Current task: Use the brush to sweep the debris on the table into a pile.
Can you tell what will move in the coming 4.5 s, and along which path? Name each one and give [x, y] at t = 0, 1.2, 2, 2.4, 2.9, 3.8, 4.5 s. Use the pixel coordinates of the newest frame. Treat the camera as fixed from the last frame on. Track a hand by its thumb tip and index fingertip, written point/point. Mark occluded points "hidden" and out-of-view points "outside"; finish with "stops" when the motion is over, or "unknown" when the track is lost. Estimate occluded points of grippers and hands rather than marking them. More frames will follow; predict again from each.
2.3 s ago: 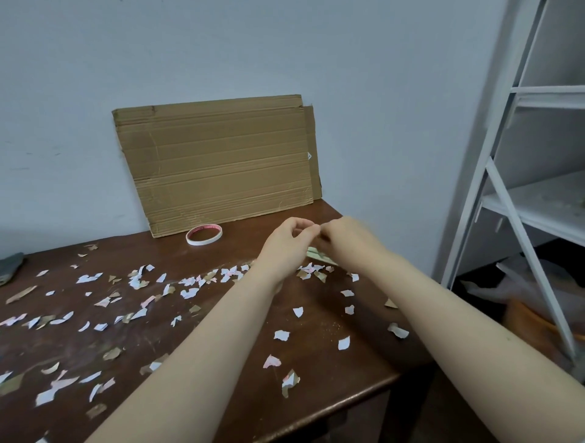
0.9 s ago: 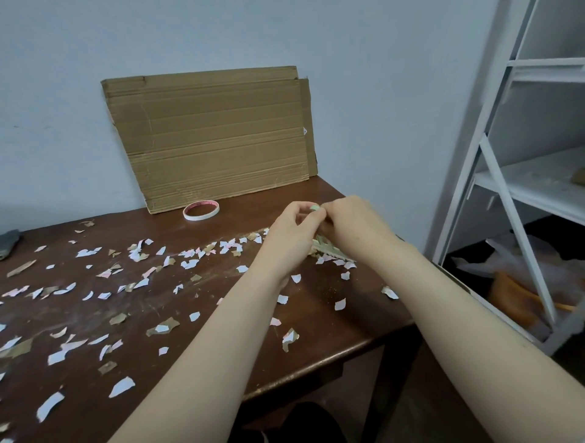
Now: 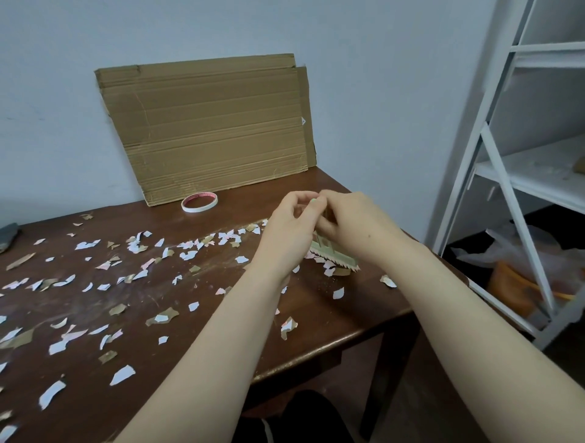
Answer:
small pale green hand brush: [329, 248] [365, 248] [325, 279] [242, 296] [252, 314] [170, 313] [220, 291]
pile of paper and cardboard scraps: [327, 266] [314, 275] [314, 275] [225, 305] [224, 308] [157, 315] [189, 297]
left hand: [321, 193]/[327, 196] [308, 202]/[317, 208] [253, 211]/[271, 217] [207, 215]/[226, 218] [202, 224]/[223, 229] [125, 231]/[152, 233] [157, 223]/[180, 225]
right hand: [310, 205]/[319, 219] [331, 216]/[341, 221] [280, 241]/[303, 244] [207, 250]/[211, 252] [208, 267]/[227, 273] [131, 260]/[150, 264] [176, 248]/[196, 253]

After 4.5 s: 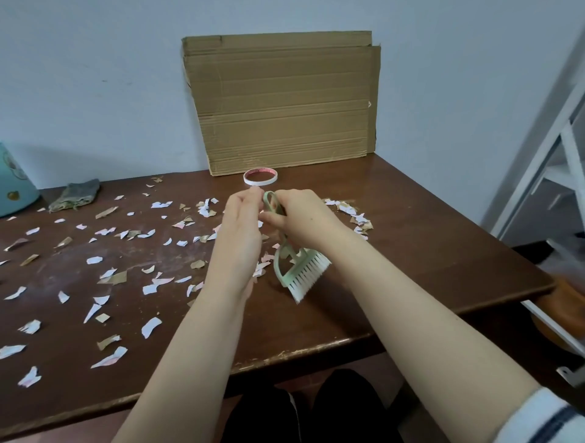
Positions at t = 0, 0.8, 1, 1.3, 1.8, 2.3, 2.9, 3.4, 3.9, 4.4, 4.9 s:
small pale green hand brush: [294, 258] [289, 235] [327, 211] [381, 231] [303, 225] [313, 246] [308, 243] [374, 195] [320, 225] [352, 214] [335, 178]
pile of paper and cardboard scraps: [265, 260] [273, 251] [299, 223] [299, 223] [291, 236] [295, 235] [293, 235] [272, 223] [317, 225] [266, 216] [266, 216]
left hand: [255, 184]/[270, 190] [268, 174]/[277, 177] [292, 165]/[300, 170] [327, 170]/[331, 174] [280, 157]/[285, 159] [284, 172]/[289, 175] [283, 171]/[289, 173] [333, 150]/[336, 154] [306, 147]/[302, 147] [308, 152]/[306, 152] [312, 140]/[308, 142]
right hand: [258, 213]/[275, 220] [263, 196]/[275, 202] [302, 169]/[314, 178] [348, 194]/[360, 198] [270, 183]/[275, 187] [274, 204]/[276, 208] [272, 201]/[271, 206] [345, 158]/[349, 165] [291, 190]/[278, 180] [324, 173]/[329, 180] [325, 139]/[327, 153]

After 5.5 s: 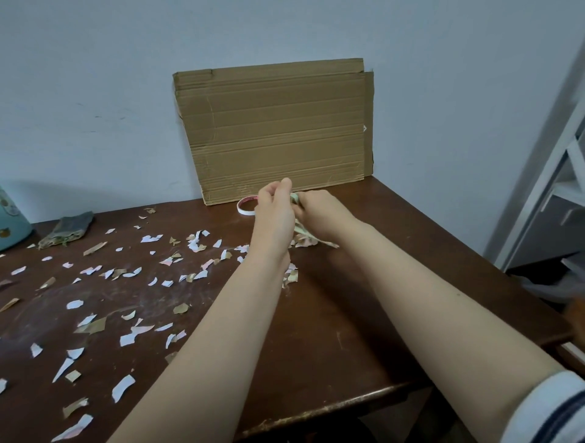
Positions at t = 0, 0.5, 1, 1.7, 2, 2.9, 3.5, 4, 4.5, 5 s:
small pale green hand brush: [305, 230] [332, 219] [324, 214] [302, 215] [291, 213] [257, 221] [266, 231] [289, 224] [291, 207] [299, 237]
pile of paper and cardboard scraps: [294, 256] [272, 273] stops
left hand: [286, 181]/[288, 183] [274, 180]/[276, 180] [266, 185]/[272, 185] [259, 186]/[264, 186] [257, 168]/[262, 173] [221, 180]/[225, 181] [237, 190]/[244, 194] [251, 200]/[254, 204] [242, 207]/[248, 209] [219, 217]/[223, 217]
right hand: [288, 203]/[296, 214] [317, 185]/[324, 197] [311, 181]/[318, 193] [294, 198]/[300, 208] [280, 183]/[286, 197] [251, 210]/[260, 220] [257, 215]/[264, 228] [281, 209]/[289, 216] [287, 206]/[295, 211] [283, 193]/[290, 210]

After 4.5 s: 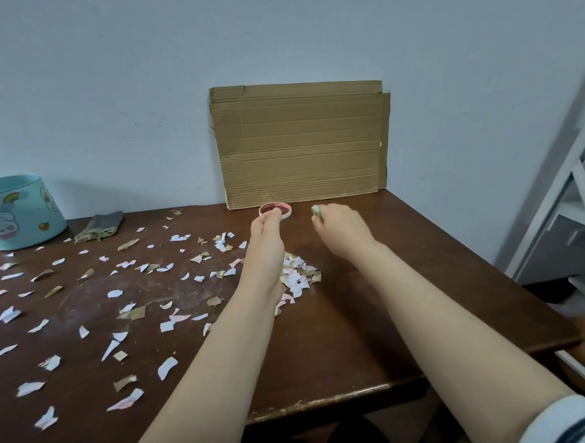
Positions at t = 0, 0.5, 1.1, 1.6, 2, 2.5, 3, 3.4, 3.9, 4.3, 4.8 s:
small pale green hand brush: [317, 213] [326, 239] [277, 264] [266, 297] [280, 291] [206, 326] [215, 350] [161, 331] [254, 326] [189, 301] [296, 287]
pile of paper and cardboard scraps: [294, 277] [294, 277] [261, 291] [244, 309] [233, 303] [192, 326] [183, 336] [147, 338] [200, 309] [171, 311] [155, 325]
left hand: [280, 209]/[284, 211] [260, 216]/[262, 217] [237, 231]/[241, 226] [224, 243]/[230, 238] [211, 248]/[217, 239] [163, 259]/[179, 250] [156, 268]/[172, 258] [117, 265]/[143, 263] [182, 258]/[196, 252] [152, 252]/[169, 246] [228, 243]/[232, 236]
right hand: [315, 211]/[320, 216] [313, 198]/[319, 214] [254, 225]/[261, 237] [222, 259]/[233, 267] [239, 253]/[259, 264] [162, 281]/[177, 293] [158, 305]/[168, 317] [113, 284]/[133, 296] [200, 288]/[223, 292] [152, 258]/[168, 270] [255, 250]/[272, 259]

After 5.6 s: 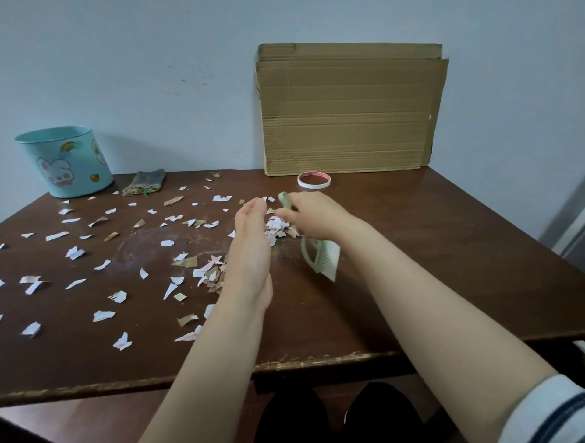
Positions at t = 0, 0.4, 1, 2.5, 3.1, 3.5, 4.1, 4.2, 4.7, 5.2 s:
small pale green hand brush: [315, 248] [258, 234] [316, 237] [279, 175] [241, 202] [289, 191] [326, 201] [286, 178] [335, 207] [339, 207]
pile of paper and cardboard scraps: [216, 271] [251, 247] [225, 261] [225, 261] [231, 212] [210, 241] stops
left hand: [261, 200]/[262, 193] [239, 190]/[245, 184] [277, 179]/[282, 176] [240, 139]/[240, 145] [215, 136]/[211, 138] [237, 145]/[238, 148] [255, 154]/[256, 157] [258, 156]/[259, 160] [269, 163]/[270, 164] [265, 168]/[265, 168]
right hand: [276, 208]/[292, 219] [233, 188]/[241, 203] [279, 194]/[284, 197] [265, 148]/[269, 164] [218, 173]/[223, 185] [275, 162]/[279, 175] [305, 163]/[310, 175] [284, 175]/[289, 186] [316, 170]/[319, 179] [319, 162]/[323, 174]

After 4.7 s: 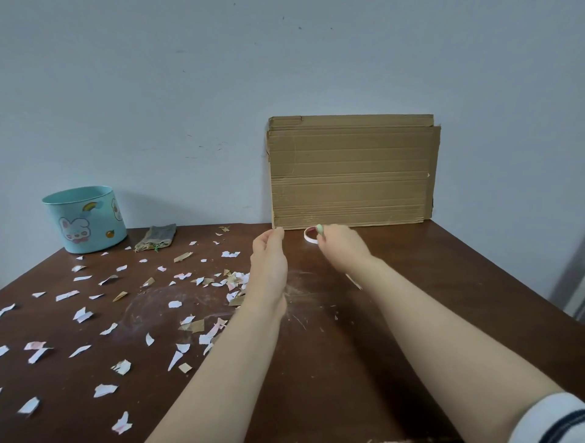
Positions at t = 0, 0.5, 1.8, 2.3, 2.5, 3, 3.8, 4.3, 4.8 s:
small pale green hand brush: [342, 267] [346, 267] [352, 269] [303, 275] [351, 281] [296, 276] [318, 293] [316, 288] [295, 269]
left hand: [278, 230]/[279, 229] [274, 234]/[274, 233] [277, 245]/[278, 245] [271, 246]/[272, 248] [283, 250]/[283, 248] [262, 250]/[264, 248] [265, 255]/[263, 249] [255, 258]/[255, 253] [249, 252]/[249, 249]
right hand: [322, 231]/[325, 238] [325, 224]/[329, 234] [336, 226]/[338, 238] [294, 236]/[292, 256] [327, 241]/[331, 254] [279, 235]/[281, 251] [291, 254]/[300, 263] [292, 247]/[302, 257] [283, 232]/[285, 248]

